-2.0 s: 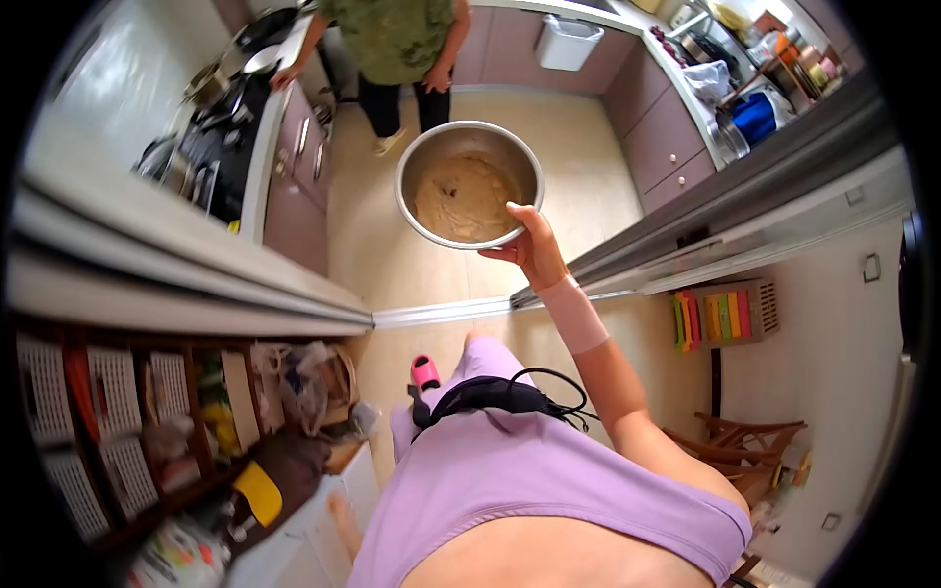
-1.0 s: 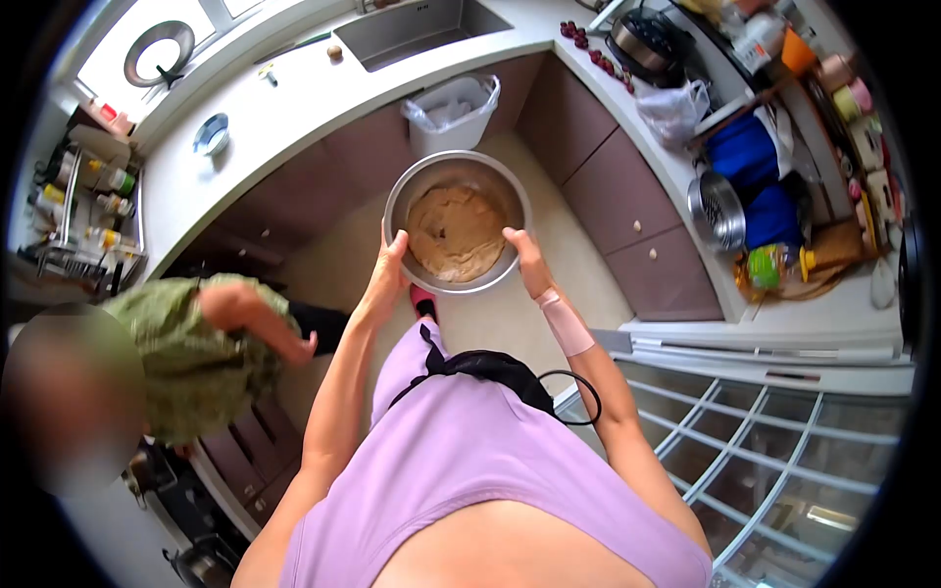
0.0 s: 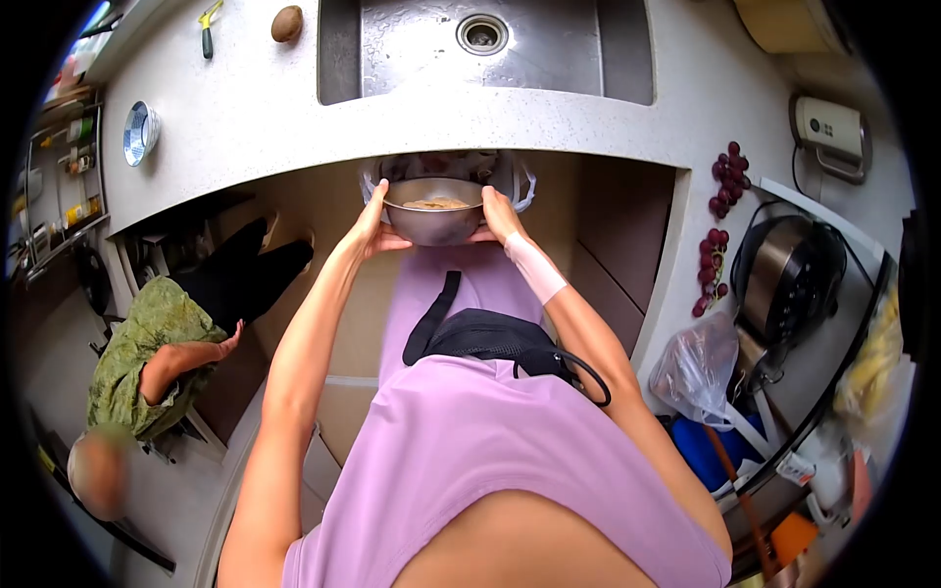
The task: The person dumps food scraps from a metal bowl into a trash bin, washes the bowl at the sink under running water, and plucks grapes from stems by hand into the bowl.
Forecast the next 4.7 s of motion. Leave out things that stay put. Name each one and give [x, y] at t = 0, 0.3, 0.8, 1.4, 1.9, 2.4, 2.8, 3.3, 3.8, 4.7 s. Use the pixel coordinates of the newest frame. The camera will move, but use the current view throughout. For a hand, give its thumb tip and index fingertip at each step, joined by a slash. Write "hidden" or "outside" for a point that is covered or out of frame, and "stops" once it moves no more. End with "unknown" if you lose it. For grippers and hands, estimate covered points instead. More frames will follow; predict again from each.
metal bowl: [434, 210] [447, 202] [436, 204] [431, 199] [432, 204] [432, 209] [436, 197] [424, 192] [434, 210] [435, 209]
left hand: [391, 179]/[407, 205] [397, 165]/[412, 200] [397, 165]/[410, 201] [385, 166]/[401, 208] [383, 172]/[396, 199] [385, 174]/[394, 208] [384, 157]/[397, 184] [371, 154]/[394, 185] [374, 182]/[386, 206] [380, 184]/[395, 211]
right hand: [490, 186]/[477, 195] [493, 175]/[479, 193] [492, 171]/[482, 192] [484, 174]/[478, 194] [476, 202]/[476, 196] [456, 213]/[467, 192] [462, 163]/[466, 191] [449, 151]/[474, 199] [459, 184]/[475, 206] [456, 181]/[477, 203]

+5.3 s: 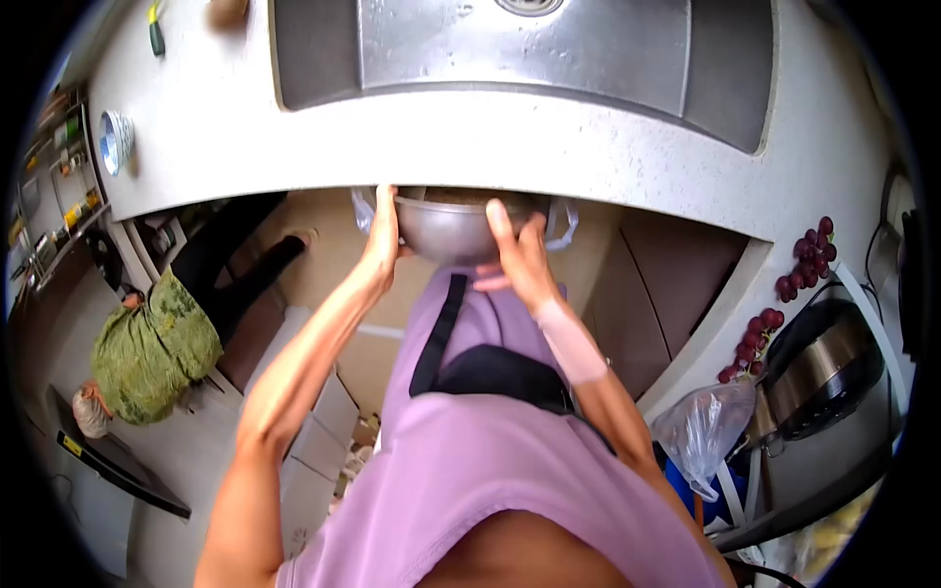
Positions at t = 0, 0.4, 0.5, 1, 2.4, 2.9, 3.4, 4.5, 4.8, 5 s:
metal bowl: [462, 229] [453, 247] [455, 242] [457, 275] outside outside outside outside outside outside
left hand: [391, 183]/[420, 200] [386, 229]/[415, 226] [389, 220]/[417, 220] [402, 276]/[424, 261] outside outside outside outside outside outside
right hand: [489, 206]/[522, 223] [480, 260]/[502, 232] [481, 255]/[505, 229] [493, 326]/[520, 250] unknown

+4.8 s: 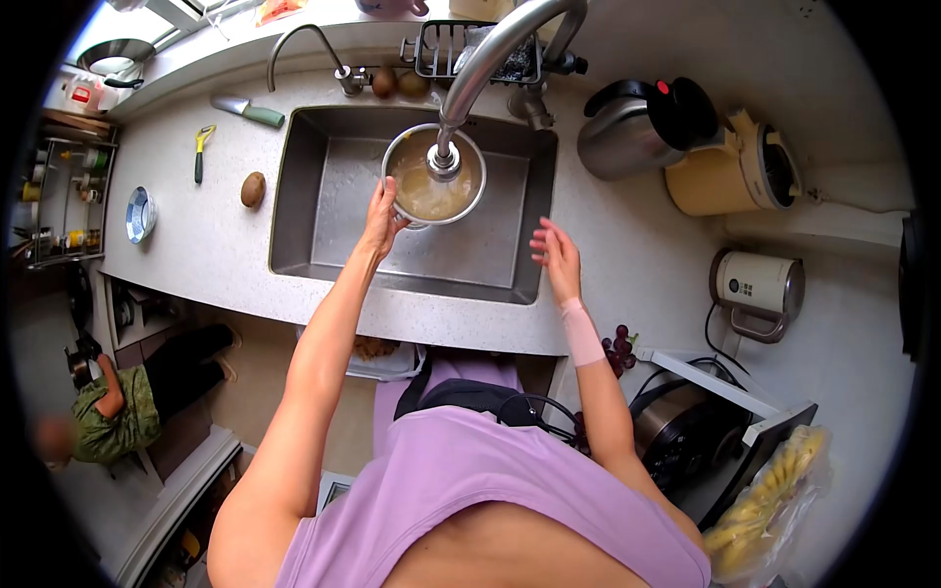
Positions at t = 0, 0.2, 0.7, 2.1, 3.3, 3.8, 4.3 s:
metal bowl: [434, 175] [433, 187] [422, 205] [410, 196] [463, 230] [451, 230] [477, 181]
left hand: [390, 178]/[400, 172] [390, 191]/[402, 187] [387, 206]/[390, 203] [393, 180]/[389, 167] [420, 199]/[431, 212] [410, 195]/[419, 203] [435, 167]/[443, 167]
right hand: [551, 228]/[546, 217] [528, 146]/[555, 131] [530, 187]/[554, 157] [530, 247]/[536, 229] [539, 115]/[537, 126] [455, 180]/[457, 169] [486, 182]/[494, 179]

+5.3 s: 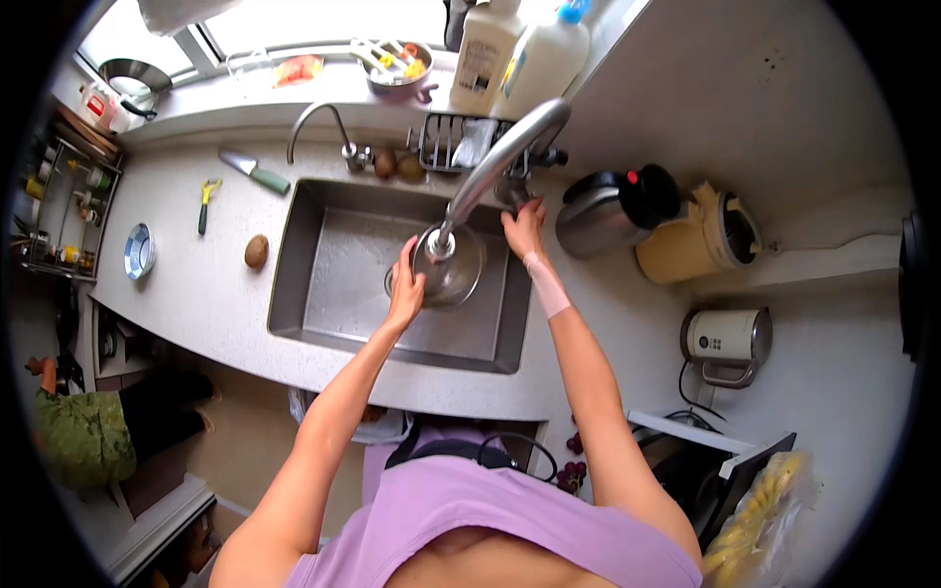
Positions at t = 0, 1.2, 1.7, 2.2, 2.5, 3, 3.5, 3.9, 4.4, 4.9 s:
metal bowl: [447, 265] [383, 289] [369, 286] [382, 282] [390, 300] [395, 298] [393, 280] [385, 295] [402, 297] [398, 300]
left hand: [419, 273]/[412, 238] [359, 314]/[371, 281] [346, 308]/[329, 270] [348, 283]/[338, 264] [358, 293]/[348, 267] [367, 287]/[358, 264] [371, 283]/[346, 261] [361, 306]/[342, 271] [371, 305]/[355, 271] [366, 293]/[359, 262]
right hand: [501, 213]/[542, 195] outside/[573, 6] outside/[582, 0] [418, 328]/[396, 304] [420, 333]/[397, 305] [423, 329]/[402, 300] [410, 329]/[401, 323] [423, 322]/[399, 301] [403, 346]/[383, 322] [394, 360]/[379, 335]

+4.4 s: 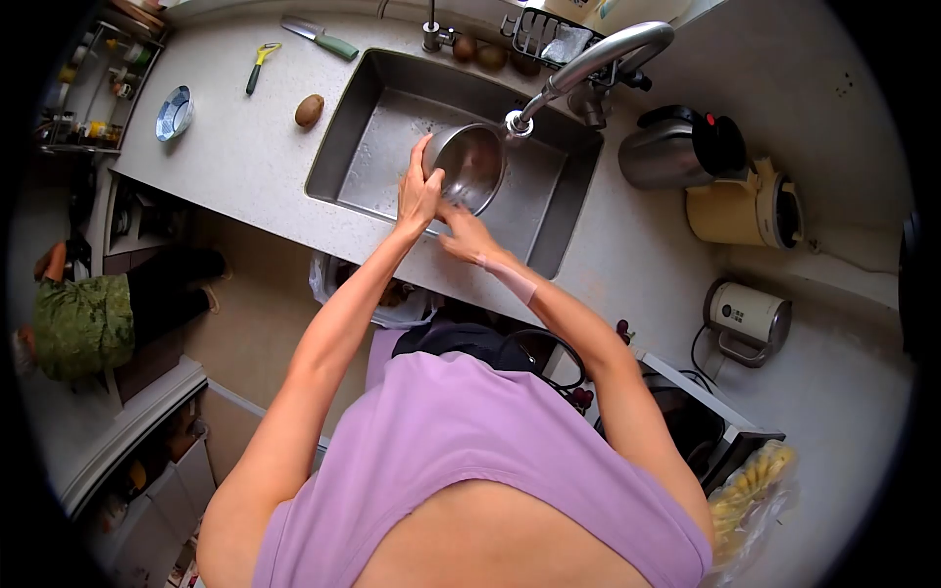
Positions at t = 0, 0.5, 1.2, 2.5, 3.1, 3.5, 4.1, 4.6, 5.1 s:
metal bowl: [465, 171] [459, 174] [450, 158] [455, 195] [457, 173] [469, 173] [465, 174] [473, 170] [491, 162]
left hand: [434, 170]/[422, 134] [428, 159]/[426, 130] [429, 169]/[408, 135] [428, 183]/[428, 156] [426, 176]/[421, 135] [437, 178]/[433, 136] [442, 177]/[422, 142] [442, 167]/[436, 153] [464, 153]/[463, 158]
right hand: [452, 222]/[436, 195] [440, 235]/[428, 208] [450, 216]/[438, 193] [479, 218]/[468, 201] [484, 214]/[467, 190] [472, 226]/[460, 199] [451, 210]/[440, 201] [595, 110]/[610, 126] [609, 109]/[611, 119]

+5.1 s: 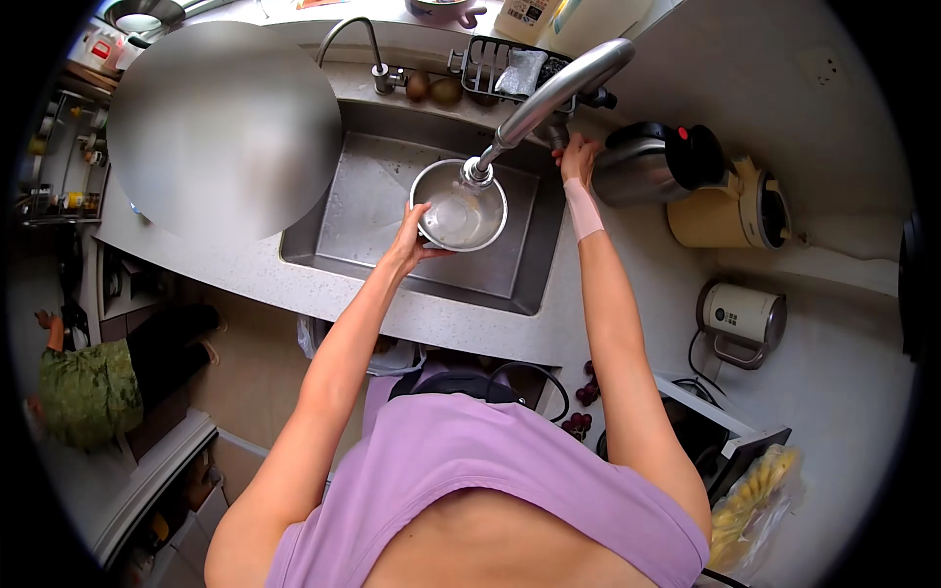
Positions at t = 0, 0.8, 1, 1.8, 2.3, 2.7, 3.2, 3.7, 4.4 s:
metal bowl: [457, 206] [473, 205] [497, 212] [462, 205] [454, 208] [445, 214] [467, 211] [466, 209] [452, 215]
left hand: [429, 203]/[430, 204] [435, 179]/[445, 187] [461, 184]/[462, 186] [464, 183]/[459, 164] [456, 185]/[451, 167] [452, 180]/[445, 170] [441, 196]/[441, 176] [446, 191]/[444, 186] [445, 188]/[440, 174]
right hand: [574, 131]/[578, 140] [459, 236]/[461, 241] [463, 212]/[461, 203] [472, 227]/[467, 206] [471, 238]/[466, 214] [450, 246]/[445, 230] [434, 251]/[430, 234] [426, 243]/[422, 228] [463, 240]/[458, 229]

